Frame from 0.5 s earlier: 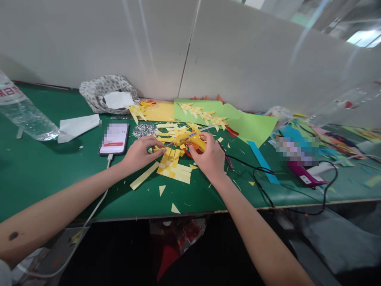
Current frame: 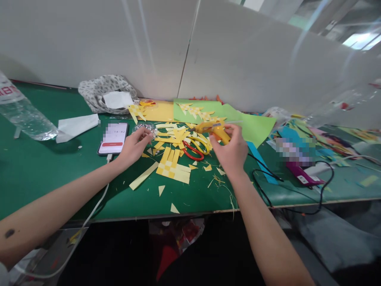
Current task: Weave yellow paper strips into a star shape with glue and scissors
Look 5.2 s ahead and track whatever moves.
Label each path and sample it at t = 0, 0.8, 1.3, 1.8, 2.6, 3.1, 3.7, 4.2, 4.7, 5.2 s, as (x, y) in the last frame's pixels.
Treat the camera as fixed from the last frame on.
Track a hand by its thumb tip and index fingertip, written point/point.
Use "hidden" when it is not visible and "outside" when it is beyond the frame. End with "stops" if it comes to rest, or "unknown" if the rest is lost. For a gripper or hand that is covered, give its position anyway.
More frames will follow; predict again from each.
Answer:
yellow hot glue gun: (214, 130) (223, 129) (213, 136) (203, 147) (194, 149) (193, 149) (192, 149) (192, 150) (191, 150) (203, 143)
left hand: (153, 135)/(152, 139) (156, 146)/(160, 133) (161, 150)/(165, 140) (173, 170)/(170, 168) (170, 166)/(169, 166) (171, 167)/(170, 168) stops
right hand: (214, 136)/(224, 126) (222, 137)/(237, 124) (212, 143)/(221, 127) (207, 154)/(214, 147) (202, 157)/(209, 152) (201, 156)/(209, 154) (201, 155)/(209, 155) (201, 155)/(208, 155) (199, 157)/(207, 155) (206, 151)/(217, 149)

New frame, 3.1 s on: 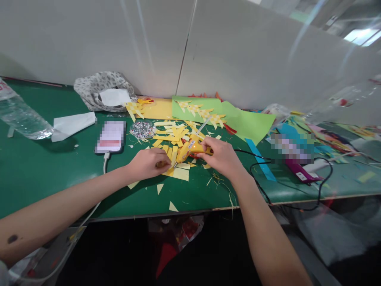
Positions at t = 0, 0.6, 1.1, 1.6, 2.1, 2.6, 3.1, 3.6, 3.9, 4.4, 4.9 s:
yellow hot glue gun: (192, 147) (190, 146) (191, 147) (189, 148) (202, 140) (202, 143) (200, 142) (200, 143) (202, 142) (217, 131) (201, 143)
woven yellow paper strips: (174, 165) (174, 166) (174, 166) (174, 167) (174, 166) (175, 165) (175, 165) (175, 166) (175, 166) (173, 147) (170, 139)
left hand: (170, 165)/(168, 166) (169, 166)/(168, 166) (168, 166)/(167, 167) (168, 165)/(168, 167) (169, 167)/(169, 167) (168, 176)/(173, 171) (169, 180)/(174, 172) (169, 175)/(174, 171) (169, 175)/(173, 167) (163, 149)/(164, 148) (163, 148)/(162, 139)
right hand: (200, 153)/(207, 152) (200, 153)/(208, 153) (200, 153)/(207, 152) (197, 154)/(206, 152) (205, 149)/(216, 146) (204, 148)/(214, 146) (202, 148)/(212, 146) (203, 148)/(213, 146) (205, 147)/(215, 145) (217, 138)/(227, 138) (204, 147)/(210, 147)

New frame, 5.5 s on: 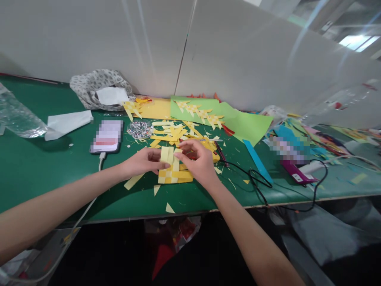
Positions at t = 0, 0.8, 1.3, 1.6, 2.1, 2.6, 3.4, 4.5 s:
yellow hot glue gun: (204, 145) (204, 145) (204, 145) (204, 145) (200, 143) (199, 144) (186, 150) (186, 149)
woven yellow paper strips: (173, 167) (170, 162) (170, 174) (172, 182) stops
left hand: (170, 166)/(170, 163) (167, 160)/(170, 151) (165, 163)/(170, 154) (170, 172)/(170, 171) (168, 177)/(169, 175) (167, 180)/(168, 181) (165, 184)/(170, 182) (165, 184)/(169, 182)
right hand: (177, 153)/(179, 147) (180, 152)/(182, 153) (178, 162)/(179, 162) (175, 162)/(176, 162) (198, 143)/(202, 147) (199, 149)/(208, 144) (191, 157)/(192, 145) (191, 156)/(192, 144)

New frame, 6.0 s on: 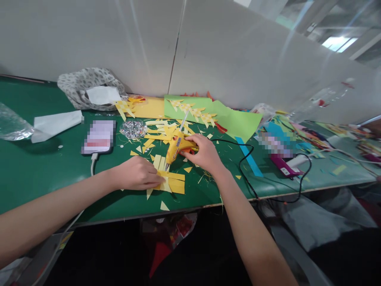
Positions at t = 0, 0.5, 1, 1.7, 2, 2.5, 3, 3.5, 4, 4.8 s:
yellow hot glue gun: (179, 145) (181, 146) (178, 145) (191, 142) (201, 134) (198, 134) (194, 142) (184, 151) (181, 158) (181, 158)
left hand: (159, 182)/(164, 180) (159, 182)/(164, 180) (160, 183)/(164, 181) (159, 181)/(163, 180) (159, 181)/(163, 181) (159, 181)/(162, 179) (159, 184)/(161, 181) (164, 182)/(156, 178) (165, 183)/(153, 177) (241, 130)/(249, 128)
right hand: (184, 151)/(184, 140) (189, 150)/(186, 142) (192, 148)/(184, 142) (193, 150)/(195, 140) (200, 142)/(203, 136) (201, 142)/(201, 140) (205, 130)/(208, 152) (191, 140)/(195, 155) (179, 150)/(191, 156) (170, 156)/(189, 155)

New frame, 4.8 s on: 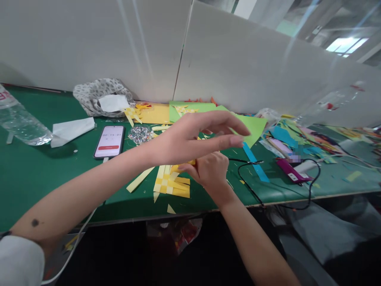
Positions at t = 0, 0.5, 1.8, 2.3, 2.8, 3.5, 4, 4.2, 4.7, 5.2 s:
left hand: (243, 141)/(250, 138) (227, 129)/(230, 134) (219, 137)/(211, 151) (213, 135)/(207, 149) (173, 161)/(176, 154) (162, 185)/(172, 188) (160, 188)/(169, 191) stops
right hand: (178, 162)/(195, 161) (183, 153)/(197, 157) (184, 150)/(195, 141) (182, 151)/(193, 143) (190, 153)/(198, 158) (196, 147)/(198, 156) (190, 147)/(194, 161) stops

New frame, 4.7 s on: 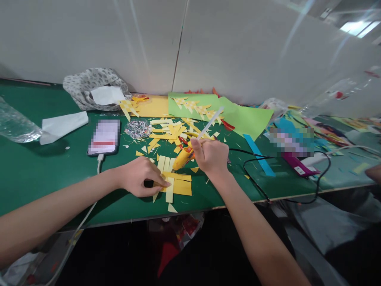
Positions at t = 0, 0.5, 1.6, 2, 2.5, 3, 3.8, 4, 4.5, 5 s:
yellow hot glue gun: (185, 156) (184, 157) (183, 156) (182, 159) (184, 160) (184, 160) (203, 140) (201, 141) (199, 143) (198, 143)
left hand: (160, 187)/(169, 190) (161, 188)/(169, 190) (161, 187)/(169, 190) (160, 187)/(169, 190) (160, 187)/(169, 189) (160, 187)/(169, 190) (159, 187)/(169, 179) (160, 187)/(159, 184) (160, 188)/(172, 181) (161, 187)/(171, 178)
right hand: (191, 140)/(197, 156) (191, 140)/(196, 156) (189, 140)/(195, 154) (189, 141)/(196, 154) (190, 141)/(197, 155) (191, 140)/(197, 156) (216, 123)/(212, 144) (213, 126)/(210, 145) (207, 128)/(210, 146) (206, 130)/(209, 146)

